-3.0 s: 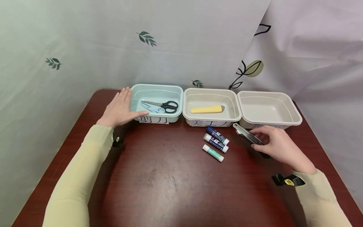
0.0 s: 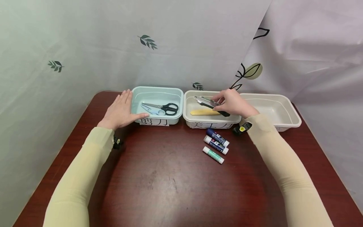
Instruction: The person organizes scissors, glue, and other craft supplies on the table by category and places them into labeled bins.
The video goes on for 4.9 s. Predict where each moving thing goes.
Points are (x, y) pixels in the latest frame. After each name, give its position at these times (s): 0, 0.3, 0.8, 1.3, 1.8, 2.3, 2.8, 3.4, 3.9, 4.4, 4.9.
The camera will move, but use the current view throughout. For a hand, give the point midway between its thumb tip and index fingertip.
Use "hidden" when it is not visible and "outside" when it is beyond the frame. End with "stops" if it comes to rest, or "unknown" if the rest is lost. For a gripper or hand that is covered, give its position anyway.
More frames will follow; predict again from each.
green and silver utility knife: (212, 106) (210, 111) (208, 114) stops
right hand: (211, 104) (209, 110) (207, 107) (208, 102) (212, 100) (217, 103) (221, 106) (223, 113) (224, 121) (224, 131) (221, 136)

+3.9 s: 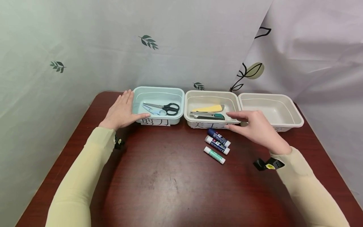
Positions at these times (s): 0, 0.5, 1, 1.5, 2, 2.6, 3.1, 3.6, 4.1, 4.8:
blue glue stick with blue cap: (219, 137) (219, 137) (219, 137) (218, 137) (219, 137) (220, 136) (220, 136) (221, 136) (225, 132) (237, 125)
right hand: (225, 121) (225, 131) (223, 136) (220, 137) (220, 137) (221, 138) (222, 139) (222, 137) (227, 134) (239, 128)

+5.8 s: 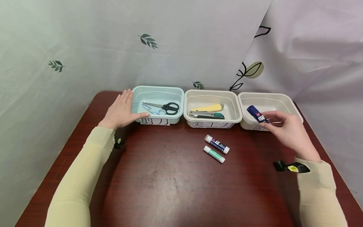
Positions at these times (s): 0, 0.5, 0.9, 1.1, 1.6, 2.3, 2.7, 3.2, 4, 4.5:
blue glue stick with blue cap: (258, 116) (265, 114) (268, 109) (269, 108) (270, 102) (268, 100) (265, 106) (259, 113) (256, 116) (256, 116)
right hand: (260, 121) (268, 118) (271, 113) (271, 111) (272, 105) (269, 101) (265, 107) (267, 109) (269, 105) (266, 100)

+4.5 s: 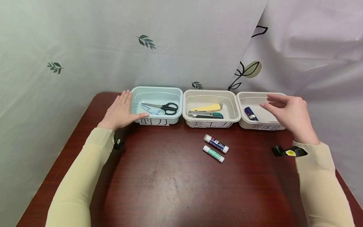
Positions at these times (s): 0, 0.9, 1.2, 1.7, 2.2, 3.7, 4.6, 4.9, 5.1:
blue glue stick with white cap: (216, 144) (216, 144) (216, 144) (216, 144) (216, 143) (223, 132) (255, 113) (263, 112) (269, 112)
right hand: (264, 99) (227, 125) (218, 137) (215, 144) (215, 146) (223, 135) (257, 117) (266, 115) (271, 114)

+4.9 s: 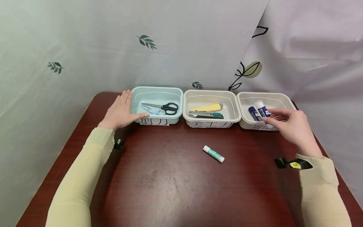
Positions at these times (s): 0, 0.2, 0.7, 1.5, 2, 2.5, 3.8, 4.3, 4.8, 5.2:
blue glue stick with white cap: (264, 112) (269, 112) (275, 110) (273, 110) (275, 117) (266, 116) stops
right hand: (266, 115) (271, 114) (277, 111) (274, 109) (275, 107) (270, 105) (221, 132) (213, 148) (210, 156) (211, 156)

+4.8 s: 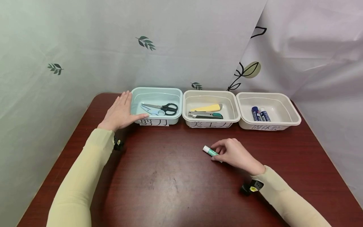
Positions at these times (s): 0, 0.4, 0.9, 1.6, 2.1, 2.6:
green and white glue stick: (213, 154) (213, 154) (219, 144) (243, 125) (267, 111) hidden
right hand: (210, 156) (210, 156) (216, 145) (241, 125) (266, 111) unknown

